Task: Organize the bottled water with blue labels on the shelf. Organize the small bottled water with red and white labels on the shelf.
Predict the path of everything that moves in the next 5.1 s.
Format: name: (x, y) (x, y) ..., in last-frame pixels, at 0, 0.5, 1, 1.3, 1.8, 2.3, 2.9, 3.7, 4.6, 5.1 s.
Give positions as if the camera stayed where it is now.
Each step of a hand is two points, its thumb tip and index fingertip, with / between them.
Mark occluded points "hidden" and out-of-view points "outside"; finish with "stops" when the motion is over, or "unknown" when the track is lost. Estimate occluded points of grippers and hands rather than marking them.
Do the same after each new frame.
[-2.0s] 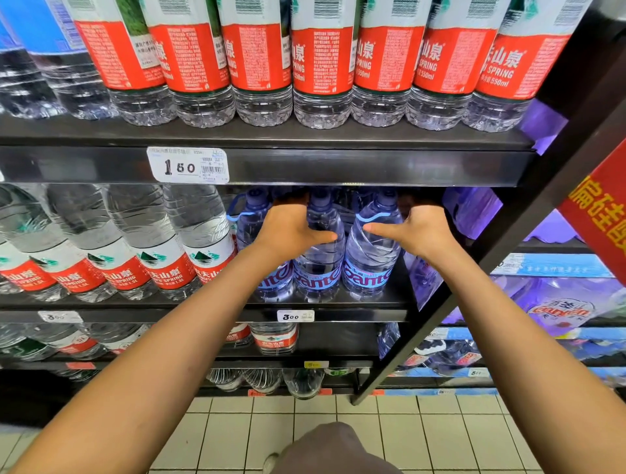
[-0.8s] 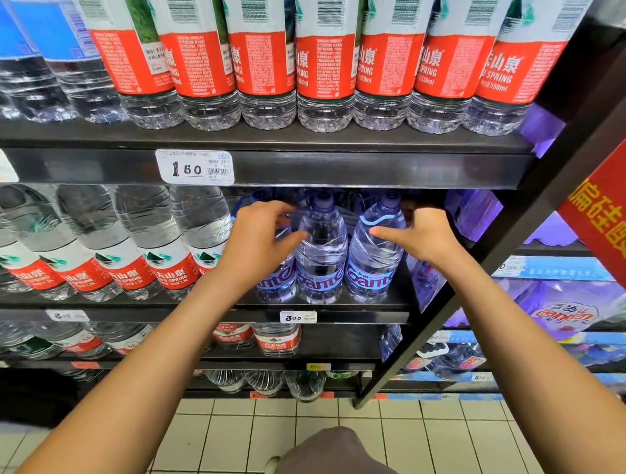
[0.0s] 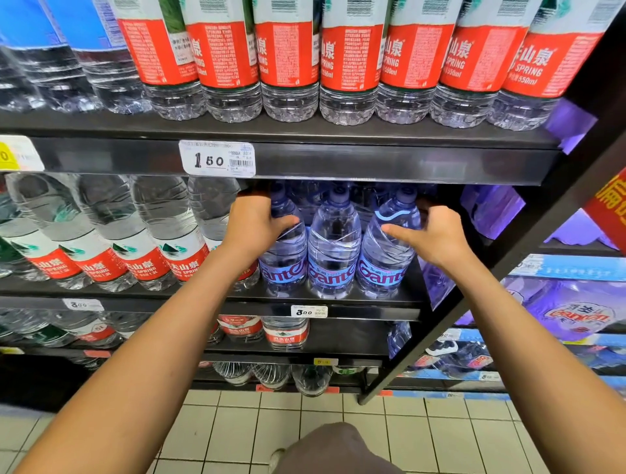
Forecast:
small water bottle with red and white label: (156, 37) (156, 37) (156, 37) (156, 37) (156, 37) (156, 37) (156, 37) outside outside outside
small water bottle with red and white label: (222, 37) (222, 37) (222, 37) (222, 37) (222, 37) (222, 37) (222, 37) outside outside outside
left hand: (298, 219)/(274, 212) (296, 217)/(272, 203) (294, 215)/(275, 186) (289, 215)/(267, 217) (258, 257)/(251, 233) (185, 314)/(179, 287) outside outside outside outside
right hand: (383, 227)/(403, 223) (383, 226)/(399, 227) (384, 227)/(401, 227) (383, 226)/(406, 225) (382, 250)/(404, 211) (382, 295)/(384, 246) outside outside outside outside

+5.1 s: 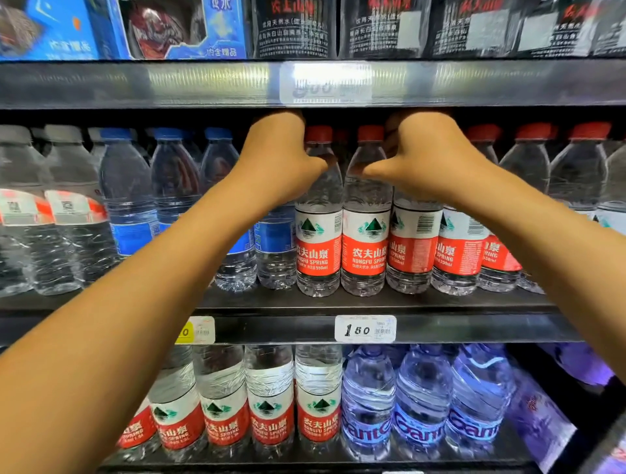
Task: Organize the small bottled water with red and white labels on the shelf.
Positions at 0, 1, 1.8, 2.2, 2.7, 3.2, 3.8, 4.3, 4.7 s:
left hand: (329, 157)/(305, 157) (335, 164)/(308, 156) (351, 147)/(330, 128) (439, 150)/(400, 148) (427, 152)/(422, 156) (431, 148)/(416, 156) (429, 154)/(414, 159) (435, 157)/(415, 162) (435, 160)/(416, 161)
right hand: (354, 166)/(386, 161) (355, 164)/(385, 158) (408, 161)/(431, 130) (483, 152)/(509, 136) (466, 157)/(507, 161) (456, 153)/(480, 158) (460, 150)/(486, 158) (461, 154)/(475, 154) (462, 151)/(487, 159)

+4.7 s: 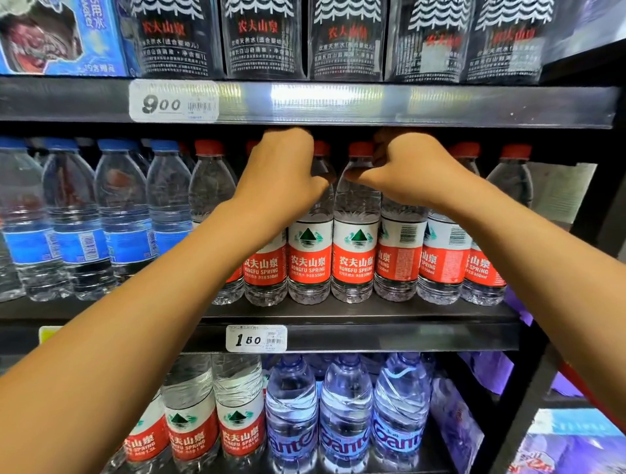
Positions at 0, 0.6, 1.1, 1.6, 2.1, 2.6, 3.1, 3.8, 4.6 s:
left hand: (321, 175)/(295, 176) (417, 179)/(390, 162) (419, 167)/(417, 170) (410, 169)/(403, 171) (410, 168)/(409, 166) (411, 167)/(405, 166) (413, 166)/(406, 165) (422, 166)/(402, 169) (361, 170)/(343, 177)
right hand: (341, 167)/(375, 174) (460, 167)/(473, 157) (450, 176)/(492, 173) (457, 176)/(489, 175) (454, 177)/(476, 178) (450, 173)/(470, 165) (452, 176)/(471, 176) (488, 187)/(524, 168) (498, 175)/(524, 180)

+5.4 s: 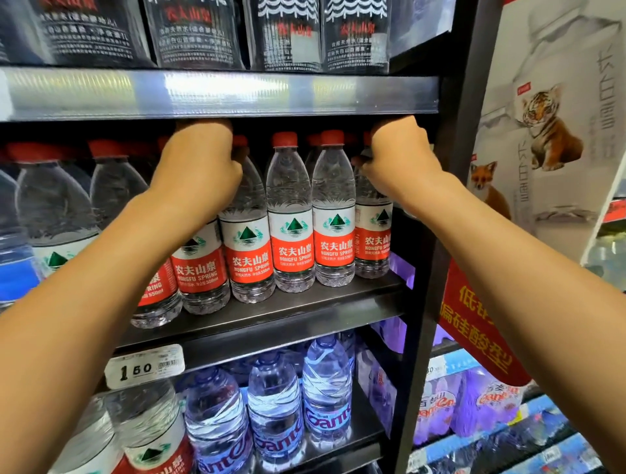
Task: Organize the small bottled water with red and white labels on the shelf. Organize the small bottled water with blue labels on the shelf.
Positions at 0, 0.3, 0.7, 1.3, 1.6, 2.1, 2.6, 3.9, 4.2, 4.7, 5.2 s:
small water bottle with red and white label: (132, 233) (132, 233) (132, 233) (116, 239) (126, 238) stops
small water bottle with blue label: (8, 249) (8, 249) (8, 249) (8, 249) (8, 249) (8, 249) (8, 249) (8, 249) (8, 249) (27, 247) (26, 249)
left hand: (231, 148)/(221, 151) (231, 147)/(222, 150) (186, 151)/(180, 139) (110, 168)/(57, 178) (108, 174)/(73, 179) (120, 174)/(88, 173) (23, 181)/outside outside outside outside outside
right hand: (362, 157)/(372, 152) (361, 157)/(373, 153) (302, 169)/(326, 154) (146, 165)/(181, 167) (178, 168)/(191, 169) (166, 165)/(183, 162) (129, 171)/(166, 158) outside/(8, 150) outside outside outside/(8, 175)

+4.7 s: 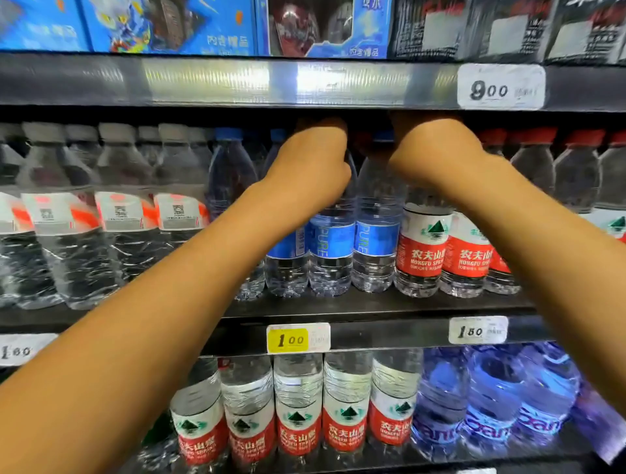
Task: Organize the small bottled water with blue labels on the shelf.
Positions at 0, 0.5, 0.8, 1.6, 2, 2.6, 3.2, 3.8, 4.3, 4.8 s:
left hand: (332, 155)/(323, 150) (341, 151)/(330, 135) (344, 150)/(327, 132) (351, 146)/(333, 123) (345, 142)/(328, 123) (324, 146)/(294, 157) (232, 145)/(212, 150) (250, 139)/(236, 112) (251, 140)/(237, 116) (254, 143)/(234, 110)
right hand: (374, 152)/(395, 148) (374, 157)/(392, 156) (367, 162)/(380, 149) (382, 146)/(384, 146) (368, 147)/(375, 144) (362, 146)/(377, 149) (261, 150)/(291, 151) (245, 140)/(274, 134) (250, 145)/(263, 136) (278, 143)/(269, 137)

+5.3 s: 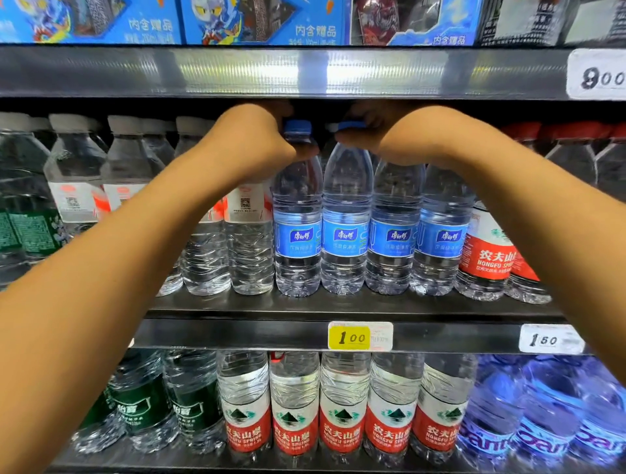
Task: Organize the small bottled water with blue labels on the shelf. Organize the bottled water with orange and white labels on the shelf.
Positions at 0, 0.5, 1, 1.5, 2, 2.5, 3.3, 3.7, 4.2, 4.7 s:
left hand: (321, 143)/(308, 119) (320, 145)/(302, 125) (299, 143)/(265, 156) (204, 146)/(161, 150) (182, 135)/(176, 146) (195, 121)/(191, 134) (186, 127)/(184, 139) (193, 130)/(198, 127) (204, 133)/(206, 125) (204, 131)/(203, 122)
right hand: (336, 134)/(328, 126) (330, 137)/(332, 121) (343, 126)/(366, 134) (269, 144)/(297, 139) (221, 129)/(263, 165) (234, 128)/(262, 147) (222, 130)/(240, 133) (216, 132)/(225, 129) (222, 135)/(225, 127) (245, 134)/(264, 131)

